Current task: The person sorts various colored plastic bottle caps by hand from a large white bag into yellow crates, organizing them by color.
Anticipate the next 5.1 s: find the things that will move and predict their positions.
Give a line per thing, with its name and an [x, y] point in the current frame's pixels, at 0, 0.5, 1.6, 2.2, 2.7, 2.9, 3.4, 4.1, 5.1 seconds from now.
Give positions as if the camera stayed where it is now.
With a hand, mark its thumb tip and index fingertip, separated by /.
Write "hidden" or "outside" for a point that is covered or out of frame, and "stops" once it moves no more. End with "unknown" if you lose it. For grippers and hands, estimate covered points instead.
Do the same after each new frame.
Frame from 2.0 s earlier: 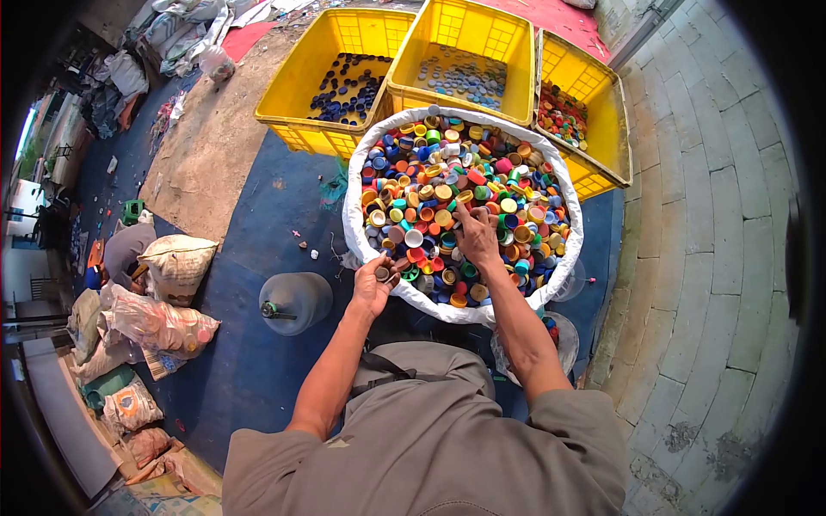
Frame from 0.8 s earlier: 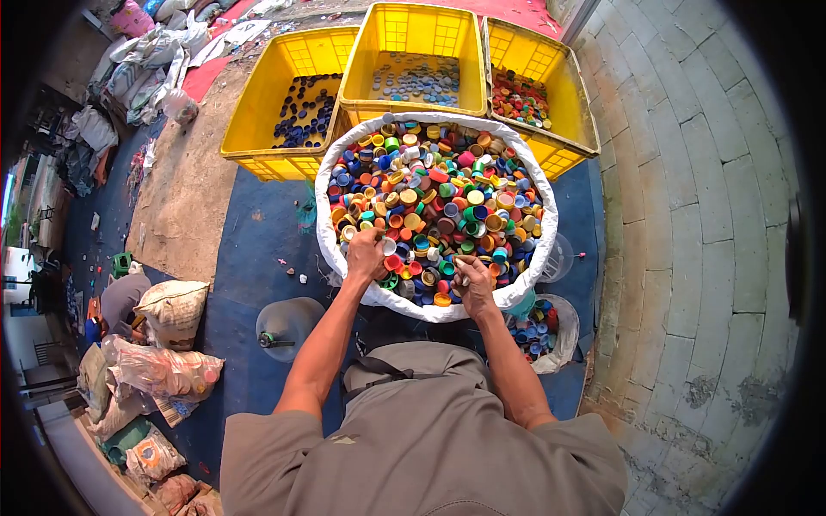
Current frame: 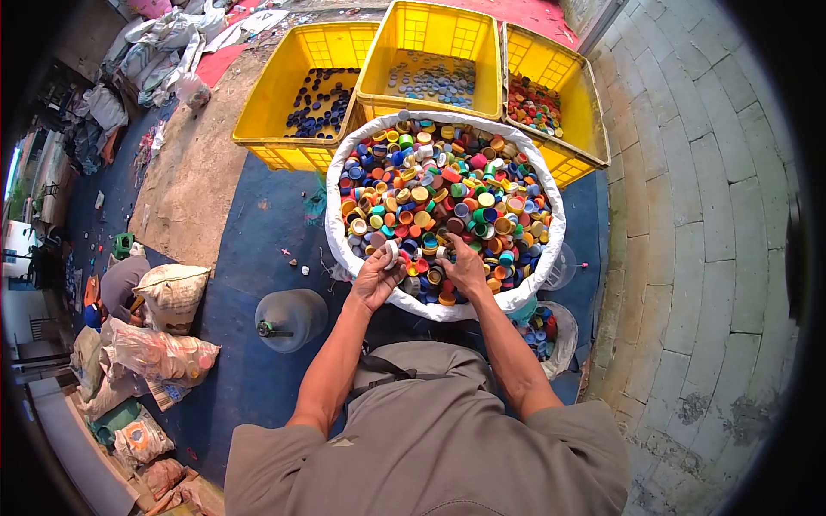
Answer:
white bottle caps: [391, 253] [440, 239] hidden hidden hidden hidden hidden hidden hidden
white bottle caps: [444, 254] [489, 259] hidden hidden hidden hidden hidden hidden hidden
black and brown bottle caps: hidden hidden hidden hidden hidden [405, 280] [411, 285] [417, 284] [380, 284]
dark brown bottle caps: hidden hidden hidden hidden hidden hidden hidden [461, 290] [457, 214]
left hand: [388, 251]/[397, 243] [435, 239]/[439, 226] [449, 107]/[465, 111] [386, 265]/[381, 261] [405, 275]/[397, 263] [417, 281]/[408, 265] [415, 296]/[410, 267] [421, 292]/[415, 266] [374, 267]/[380, 271]
right hand: [440, 261]/[450, 235] [500, 250]/[489, 239] [579, 207]/[580, 195] [462, 271]/[464, 256] [454, 276]/[455, 259] [450, 286]/[448, 253] [451, 272]/[469, 255] [477, 284]/[460, 271] [460, 228]/[452, 216]

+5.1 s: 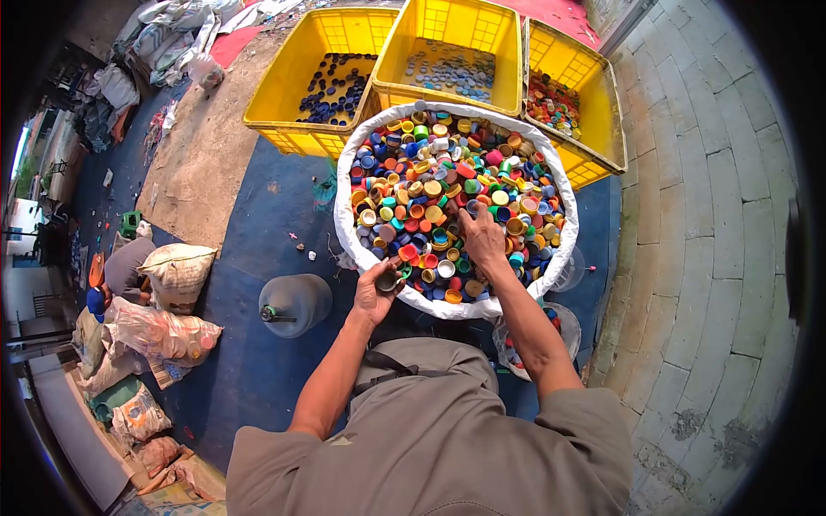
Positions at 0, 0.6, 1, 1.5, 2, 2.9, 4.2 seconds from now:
black and brown bottle caps: [387, 279] [411, 204] [433, 189] [443, 206] [512, 206] hidden hidden
dark brown bottle caps: [470, 212] [478, 233] [484, 282] [502, 279] [543, 244] hidden hidden
left hand: [382, 261]/[388, 266] [429, 206]/[416, 200] [443, 191]/[425, 172] [434, 180]/[461, 182] [509, 183]/[526, 189] [430, 241]/[429, 242] [470, 242]/[464, 219]
right hand: [472, 226]/[465, 213] [469, 240]/[478, 228] [488, 289]/[481, 261] [509, 286]/[504, 259] [554, 248]/[547, 233] [494, 268]/[505, 255] [511, 260]/[522, 248]

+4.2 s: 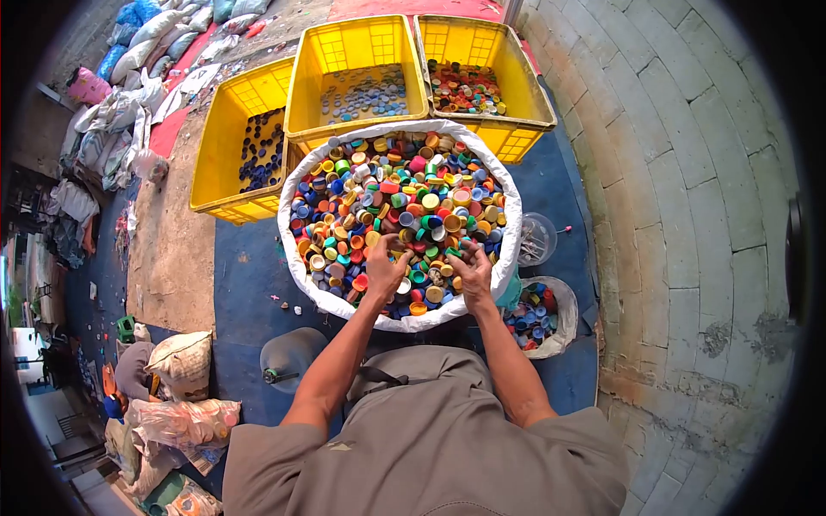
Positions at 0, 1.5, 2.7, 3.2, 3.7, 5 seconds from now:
green bottle caps: hidden [368, 292] hidden hidden [388, 282] hidden
left hand: [410, 254]/[396, 235] [365, 270]/[369, 274] [408, 283]/[414, 259] [410, 267]/[395, 240] [383, 264]/[403, 259] [344, 269]/[350, 273]
right hand: [451, 257]/[461, 241] [426, 259]/[441, 235] [439, 288]/[458, 270] [450, 274]/[454, 265] [463, 277]/[445, 263] [444, 285]/[451, 275]

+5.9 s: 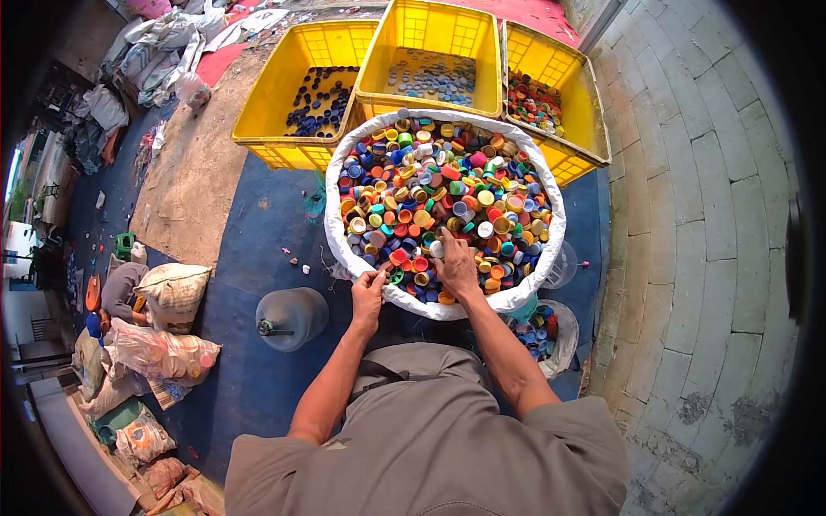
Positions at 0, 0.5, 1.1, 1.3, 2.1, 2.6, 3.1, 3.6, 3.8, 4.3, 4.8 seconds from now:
white bottle caps: [438, 249] [491, 284] [512, 311] [512, 309] hidden hidden [489, 287] [488, 291] [483, 291] [470, 274] [518, 237]
white bottle caps: [485, 230] [485, 230] [486, 229] [489, 230] [418, 285] [411, 288] [413, 260] [420, 253] [419, 254] [407, 263] [482, 215]
left hand: [383, 273]/[385, 277] [464, 254]/[456, 237] [490, 240]/[488, 213] [496, 237]/[492, 213] [421, 261]/[424, 272] [420, 259]/[419, 268] [423, 256]/[412, 254] [427, 254]/[417, 254] [433, 251]/[422, 251] [399, 246]/[416, 241] [479, 190]/[494, 199]
right hand: [435, 261]/[444, 229] [502, 281]/[494, 270] [528, 302]/[521, 302] [527, 299]/[520, 301] [500, 234]/[521, 235] [505, 235]/[521, 236] [505, 279]/[492, 262] [503, 283]/[492, 267] [496, 284]/[485, 267] [486, 281]/[469, 254] [536, 239]/[528, 227]

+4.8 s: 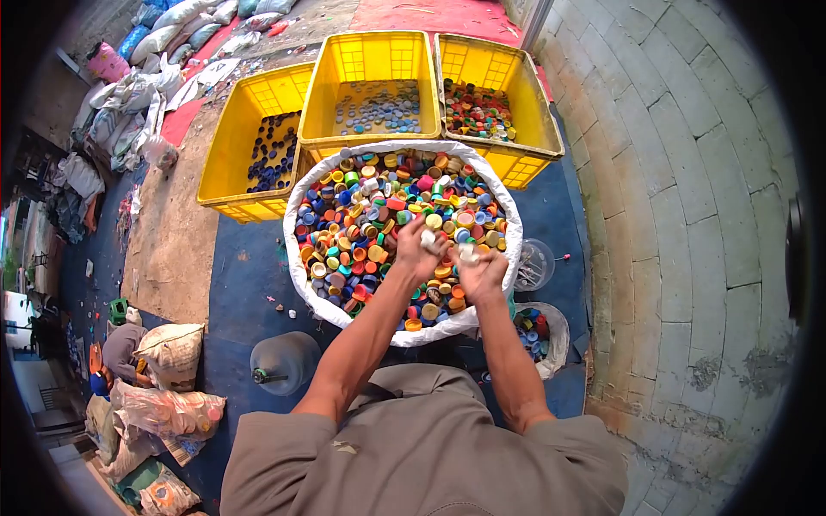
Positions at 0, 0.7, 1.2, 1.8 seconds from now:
left hand: [419, 217]/[438, 221] [342, 270]/[349, 283] [345, 298]/[350, 305] [350, 311]/[350, 315]
right hand: [484, 253]/[475, 243] [464, 294]/[467, 278] [400, 276]/[409, 261] [381, 264]/[395, 242]

